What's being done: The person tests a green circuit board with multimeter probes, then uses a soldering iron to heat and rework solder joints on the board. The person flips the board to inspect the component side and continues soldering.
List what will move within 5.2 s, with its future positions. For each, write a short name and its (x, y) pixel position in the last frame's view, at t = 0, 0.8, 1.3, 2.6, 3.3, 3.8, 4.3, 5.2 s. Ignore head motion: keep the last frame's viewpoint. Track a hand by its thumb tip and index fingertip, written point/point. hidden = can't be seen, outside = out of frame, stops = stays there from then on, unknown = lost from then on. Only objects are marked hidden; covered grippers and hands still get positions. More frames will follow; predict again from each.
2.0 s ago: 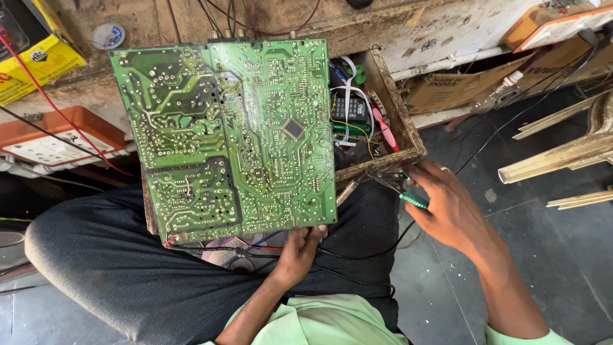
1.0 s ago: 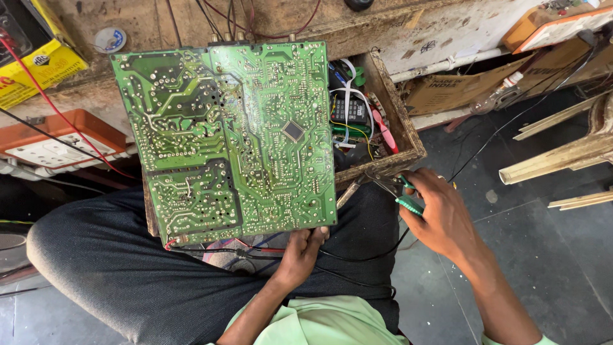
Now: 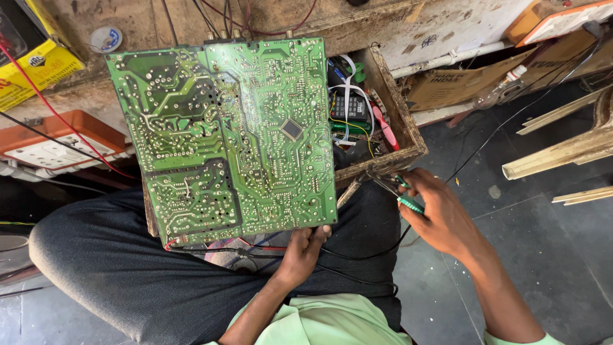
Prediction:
right hand: (400, 206)/(399, 181) (401, 205)/(401, 173) (402, 203)/(402, 171) (406, 207)/(407, 168) (404, 204)/(404, 167) (404, 204)/(405, 166) (405, 202)/(408, 168) (408, 195)/(417, 171)

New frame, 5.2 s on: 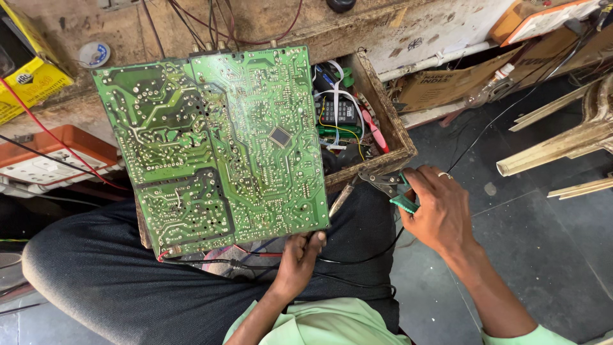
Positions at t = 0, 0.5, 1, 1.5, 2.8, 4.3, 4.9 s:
green-handled wire cutters: (390, 187) (394, 197) (387, 201) (394, 200) (385, 218) stops
black-handled soldering iron: (327, 218) (327, 217) (327, 219) (326, 220) (338, 245) stops
left hand: (321, 235)/(323, 241) (321, 233)/(321, 241) (321, 235)/(325, 236) (320, 236)/(325, 233) (332, 254)/(346, 253) stops
right hand: (400, 197)/(407, 173) (398, 205)/(400, 194) (389, 220)/(380, 211) (396, 215)/(399, 215) (377, 233)/(360, 206) (370, 223)/(360, 199) (375, 221)/(377, 222)

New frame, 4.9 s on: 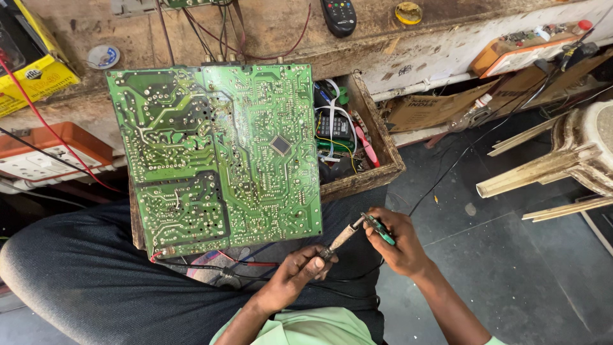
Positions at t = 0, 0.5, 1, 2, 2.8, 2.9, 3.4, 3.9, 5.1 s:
green-handled wire cutters: (376, 227) (386, 208) (372, 208) (374, 203) (377, 210) (381, 213) (365, 168) (348, 149) (348, 149)
black-handled soldering iron: (328, 253) (315, 227) (314, 229) (316, 225) (319, 228) (320, 228) (339, 256) (366, 211) outside
left hand: (321, 260)/(334, 262) (315, 244)/(316, 249) (311, 243)/(315, 248) (308, 242)/(311, 246) (311, 242)/(317, 241) (311, 243)/(319, 242) (333, 272)/(337, 263) (374, 243)/(366, 235) (421, 303)/(428, 285)
right hand: (368, 232)/(370, 233) (389, 218)/(394, 200) (375, 222)/(374, 194) (379, 211)/(381, 189) (382, 223)/(385, 218) (386, 227)/(387, 221) (368, 178)/(370, 141) (394, 240)/(392, 237) outside

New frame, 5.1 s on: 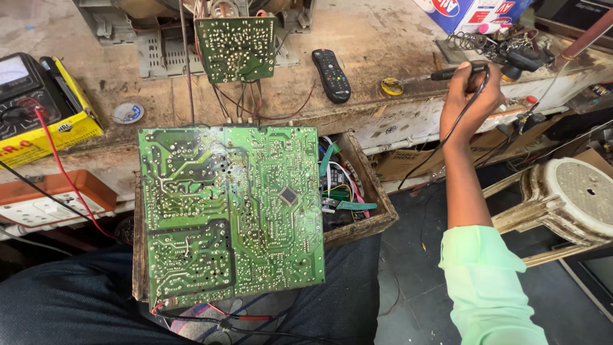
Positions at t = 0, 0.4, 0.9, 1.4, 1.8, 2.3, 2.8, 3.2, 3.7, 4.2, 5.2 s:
black-handled soldering iron: (441, 75) (431, 74) (440, 161) (385, 242) (387, 237) (391, 212) (390, 215) (400, 179) (392, 165) (392, 168) (387, 171)
left hand: outside/(414, 329) outside/(353, 336) outside outside/(103, 343) outside/(107, 339) outside/(106, 341) outside/(106, 341) outside/(108, 340) outside/(108, 340) outside/(109, 340) outside/(104, 342)
right hand: (467, 63)/(466, 75) (461, 63)/(464, 71) (502, 151)/(479, 152) (427, 249)/(432, 231) (429, 241)/(433, 226) (434, 198)/(422, 205) (428, 204)/(415, 204) (444, 174)/(426, 182) (438, 161)/(423, 169) (434, 162)/(419, 175) (432, 162)/(414, 177)

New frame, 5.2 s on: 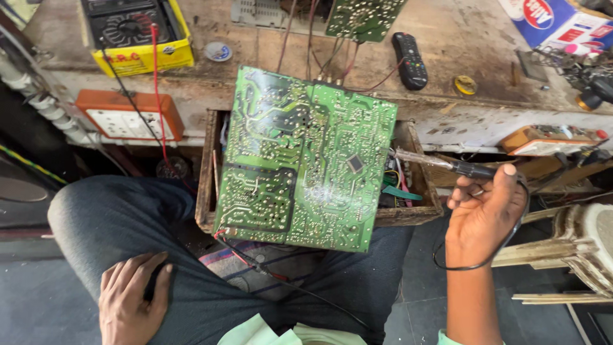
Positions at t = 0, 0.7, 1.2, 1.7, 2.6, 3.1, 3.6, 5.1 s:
black-handled soldering iron: (460, 168) (433, 175) (429, 161) (426, 164) (462, 221) (455, 224) (457, 222) (433, 200)
right hand: (514, 168)/(487, 179) (483, 171)/(460, 182) (480, 160)/(457, 171) (476, 162)/(452, 176) (522, 230)/(506, 227) (508, 236)/(500, 228) (509, 233)/(498, 227) (484, 200)/(462, 200)

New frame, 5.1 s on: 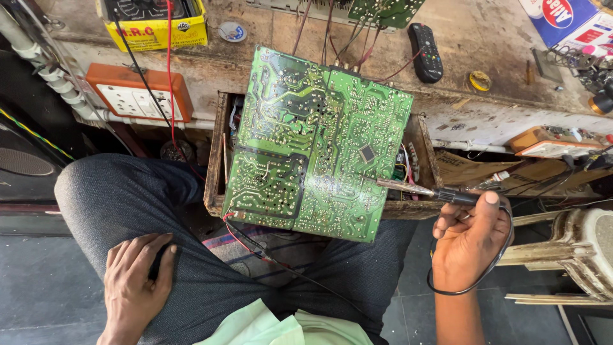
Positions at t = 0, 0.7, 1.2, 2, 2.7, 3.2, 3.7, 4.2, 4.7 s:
black-handled soldering iron: (443, 194) (438, 193) (433, 194) (435, 197) (463, 208) (461, 222) (465, 224) (469, 218) (461, 224)
right hand: (495, 196)/(473, 196) (488, 193)/(467, 194) (481, 195)/(465, 198) (485, 199)/(465, 203) (521, 214)/(499, 218) (517, 236)/(506, 230) (519, 234)/(503, 227) (529, 227)/(508, 228) (519, 230)/(500, 230)

